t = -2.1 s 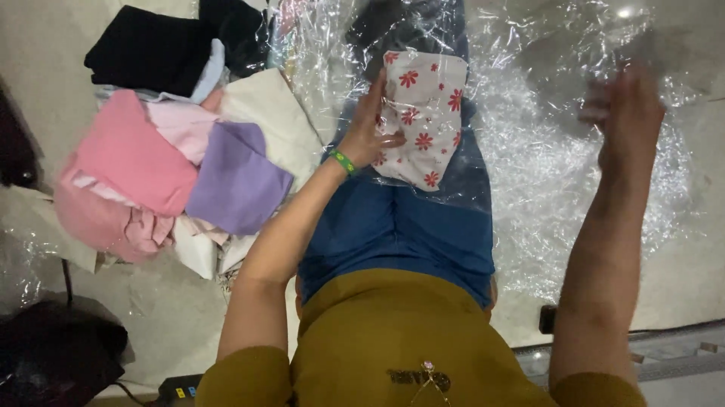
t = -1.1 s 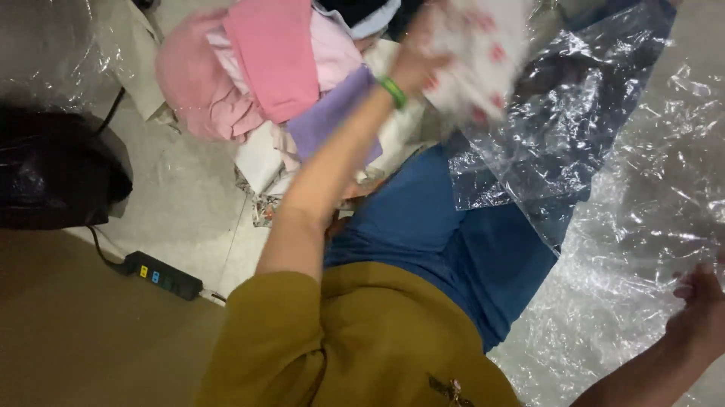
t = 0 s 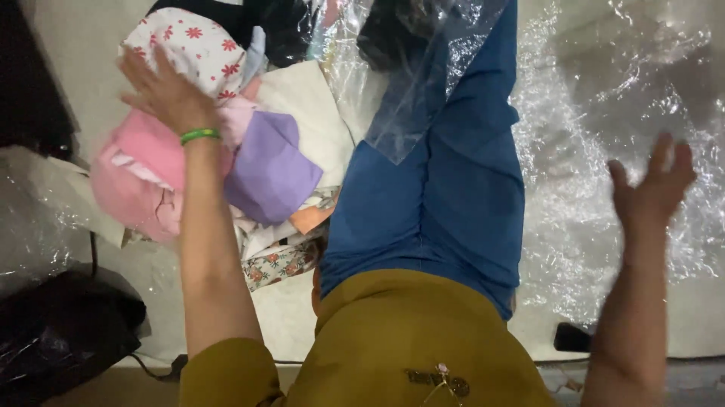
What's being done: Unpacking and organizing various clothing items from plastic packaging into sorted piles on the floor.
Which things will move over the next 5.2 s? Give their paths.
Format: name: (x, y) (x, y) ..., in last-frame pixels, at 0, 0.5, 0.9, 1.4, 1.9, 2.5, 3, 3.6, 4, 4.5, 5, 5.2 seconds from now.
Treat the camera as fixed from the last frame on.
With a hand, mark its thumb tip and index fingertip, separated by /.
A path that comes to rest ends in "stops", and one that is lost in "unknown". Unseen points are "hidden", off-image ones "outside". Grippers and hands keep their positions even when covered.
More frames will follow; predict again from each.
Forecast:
black cap: (394, 34) (394, 34) outside (455, 67) (466, 87) (467, 82) (480, 109) (471, 116) (476, 136) (453, 144) (464, 120) (460, 86)
clear plastic bag: (419, 62) (419, 62) outside (463, 103) (442, 118) (439, 119) (449, 144) (460, 149) (455, 147) (479, 125) (492, 115) (509, 104)
left hand: (177, 81)/(159, 42) (440, 83)/(396, 40) (383, 31)/(382, 37) (472, 121)/(475, 119) (300, 102)/(305, 99) (343, 69)/(343, 73) (321, 96)/(330, 95) (441, 122)/(441, 105) (478, 131)/(463, 97) (436, 136)/(429, 104) (449, 127)/(444, 78) (442, 96)/(431, 53)
right hand: (613, 166)/(665, 137) (567, 136)/(596, 118) (565, 128)/(559, 115) (519, 103)/(509, 82) (552, 123)/(550, 98) (554, 117)/(554, 95) (584, 145)/(590, 123) (567, 139)/(569, 118) (571, 118)/(566, 105) (609, 149)/(637, 115) (631, 137)/(676, 103) (658, 133)/(720, 87)

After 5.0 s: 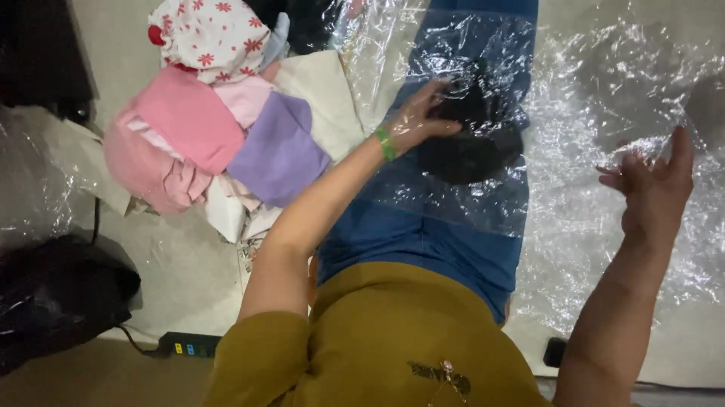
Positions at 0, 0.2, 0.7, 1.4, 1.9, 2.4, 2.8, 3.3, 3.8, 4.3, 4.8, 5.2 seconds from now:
black cap: (470, 127) (469, 93) (342, 85) (320, 78) (297, 66) stops
clear plastic bag: (498, 124) (517, 115) (520, 109) (609, 228) (601, 217) hidden hidden hidden hidden hidden hidden hidden
folded white cloth: hidden hidden hidden hidden hidden hidden hidden hidden outside outside outside (476, 17)
clear plastic bag: hidden hidden hidden hidden hidden hidden hidden hidden outside outside outside (464, 14)
black and white garment: (312, 20) (312, 20) (312, 20) (312, 20) (312, 20) (312, 20) (312, 20) outside outside (403, 3) stops
clear plastic bag: hidden hidden hidden (328, 3) (328, 3) outside outside outside outside outside stops
pastel striped cloth: (351, 17) (351, 17) (351, 17) (351, 17) (351, 17) (351, 17) (351, 17) outside (475, 15) (418, 82) (430, 78) (432, 74)
clear plastic bag: (372, 28) (372, 28) (372, 28) (372, 28) (372, 28) (372, 28) (372, 28) outside (475, 4) (418, 89) (421, 83) (426, 78)
left hand: (455, 133)/(455, 83) (451, 100)/(445, 56) (335, 87)/(307, 51) (295, 90)/(300, 60) (294, 97)/(301, 69) (303, 87)/(300, 60) (389, 38)/outside outside (385, 22)/outside outside outside (457, 77)/(473, 58)
right hand: (633, 160)/(681, 131) (660, 159)/outside (619, 185)/(635, 153) (603, 264)/(654, 264) (567, 219)/(612, 238) (613, 158)/(662, 146) (589, 114)/(610, 93) (406, 114)/(397, 101) (544, 27)/(530, 11) (450, 93)/(456, 55) (459, 83)/(467, 49) (473, 152)/(506, 62)

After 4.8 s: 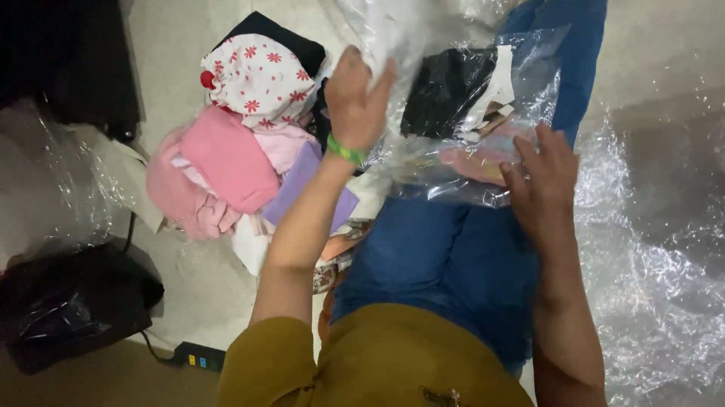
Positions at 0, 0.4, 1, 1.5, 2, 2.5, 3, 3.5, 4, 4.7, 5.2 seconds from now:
folded white cloth: (391, 28) (537, 140) (548, 222) (548, 228) (545, 227) (546, 232) (571, 227) (566, 220) (576, 223) (569, 222) (571, 237)
clear plastic bag: (397, 40) (525, 135) (512, 211) (497, 218) (497, 214) (499, 208) (505, 211) (503, 201) (513, 202) (507, 203) (512, 215)
clear plastic bag: (467, 164) (471, 157) (477, 146) stops
left hand: (392, 65)/(370, 89) (513, 187)/(531, 175) (420, 123)/(388, 88) (412, 136)/(412, 121) (369, 130)/(429, 146) (411, 74)/(433, 87) (410, 139)/(419, 127) (371, 131)/(369, 108) (430, 132)/(422, 119) (430, 151)/(427, 150) (419, 134)/(418, 139)
right hand: (504, 169)/(517, 141) (519, 252)/(556, 162) (577, 243)/(584, 215) (580, 237)/(582, 218) (583, 234)/(582, 205) (660, 171)/(649, 172) (624, 214)/(637, 203) (591, 229)/(597, 205) (602, 235)/(611, 203) (595, 234)/(596, 214) (597, 248)/(618, 212)

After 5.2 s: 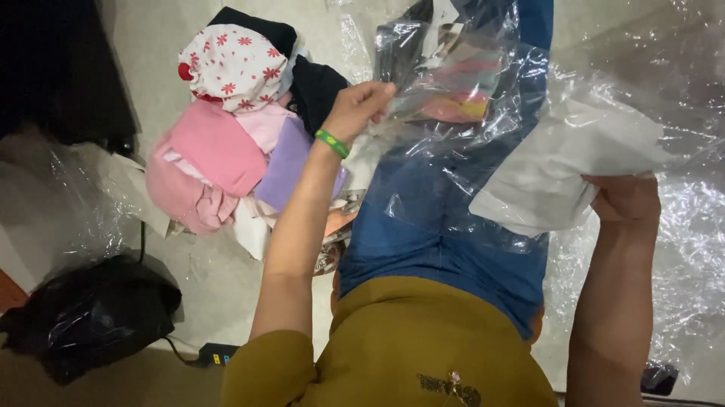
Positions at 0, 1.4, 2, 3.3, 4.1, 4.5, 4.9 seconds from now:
folded white cloth: (561, 164) (520, 168) (496, 146) (224, 130) (229, 135) stops
clear plastic bag: (498, 153) (460, 169) (490, 153) (649, 181) (626, 145) hidden hidden
black and white garment: (413, 40) (413, 40) (413, 40) (413, 40) (413, 40) (433, 49) (447, 103)
clear plastic bag: (428, 34) (428, 34) (428, 34) (428, 34) (418, 45) (426, 79) (456, 143)
left hand: (391, 87)/(393, 93) (501, 161)/(505, 137) (458, 132)/(461, 119) (221, 148)/(180, 130) (384, 90)/(392, 79) (376, 82)/(397, 75) (466, 144)/(466, 111)
right hand: (594, 173)/(612, 132) (556, 169)/(556, 133) (627, 193)/(610, 197) (643, 216)/(692, 234) (580, 156)/(606, 139) (476, 162)/(492, 113) (517, 136)/(534, 111)

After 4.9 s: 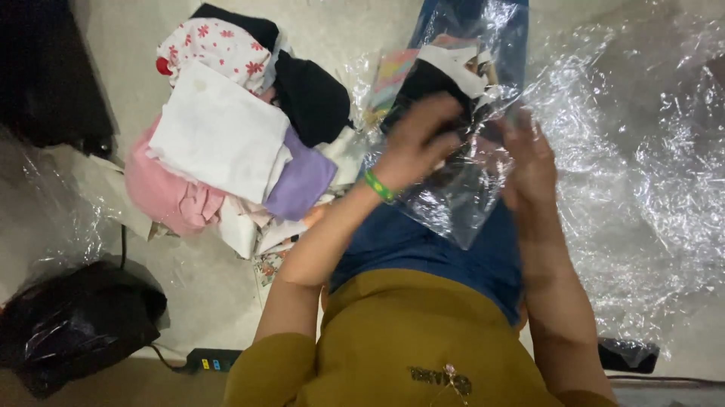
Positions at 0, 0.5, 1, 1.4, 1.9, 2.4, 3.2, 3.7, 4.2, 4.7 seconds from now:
black and white garment: (436, 102) (419, 135) (497, 111) (523, 119) (545, 133) (561, 148) (563, 148) (525, 152) (511, 166) (487, 126)
clear plastic bag: (447, 141) (438, 160) (493, 128) (495, 134) (475, 136) (470, 148) (464, 139) (454, 148) (435, 147) (449, 137)
left hand: (458, 141)/(457, 108) (400, 115)/(391, 97) (469, 175)/(483, 138) (420, 121)/(421, 95) (340, 102)/(330, 80) (339, 112)/(335, 98) (373, 171)/(389, 132) (438, 205)/(438, 75) (456, 173)/(457, 177) (446, 132)/(443, 99)
right hand: (507, 132)/(523, 107) (497, 139)/(501, 105) (489, 147)/(506, 118) (545, 153)/(540, 124) (566, 162)/(566, 133) (579, 172)/(582, 148) (585, 179)/(589, 148) (576, 177)/(576, 136) (565, 154)/(558, 135) (592, 139)/(596, 121)

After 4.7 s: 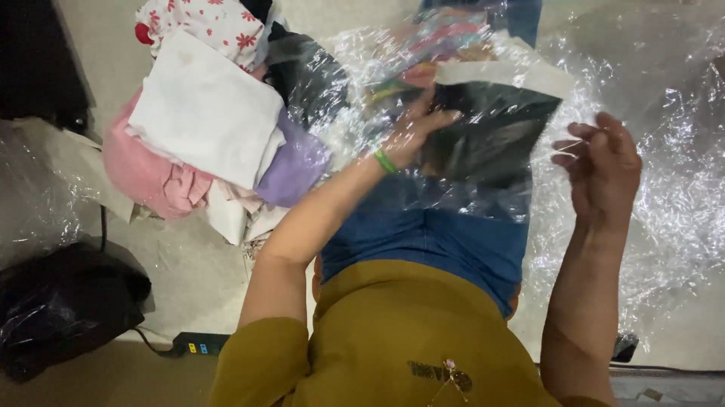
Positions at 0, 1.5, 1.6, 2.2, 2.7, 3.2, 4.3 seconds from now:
black and white garment: (493, 115) (290, 97) (213, 112) (208, 103) (223, 111) stops
clear plastic bag: (453, 124) (507, 114) (524, 118) (623, 174) (629, 166) hidden hidden
pastel striped cloth: (431, 47) (431, 47) (431, 47) (431, 47) (431, 47) (413, 30) (485, 101)
clear plastic bag: (425, 51) (425, 51) (425, 51) (425, 51) (425, 51) (420, 31) (480, 111)
left hand: (451, 119)/(449, 84) (267, 107)/(265, 93) (197, 121)/(170, 117) (282, 101)/(264, 74) (439, 129)/(440, 71) (408, 59)/(421, 36) (386, 75)/(427, 58)
right hand: (599, 135)/(604, 117) (632, 164)/(647, 140) (621, 171)/(636, 146) (591, 219)/(622, 227) (606, 137)/(667, 127) (575, 158)/(594, 151) (445, 203)/(430, 184)

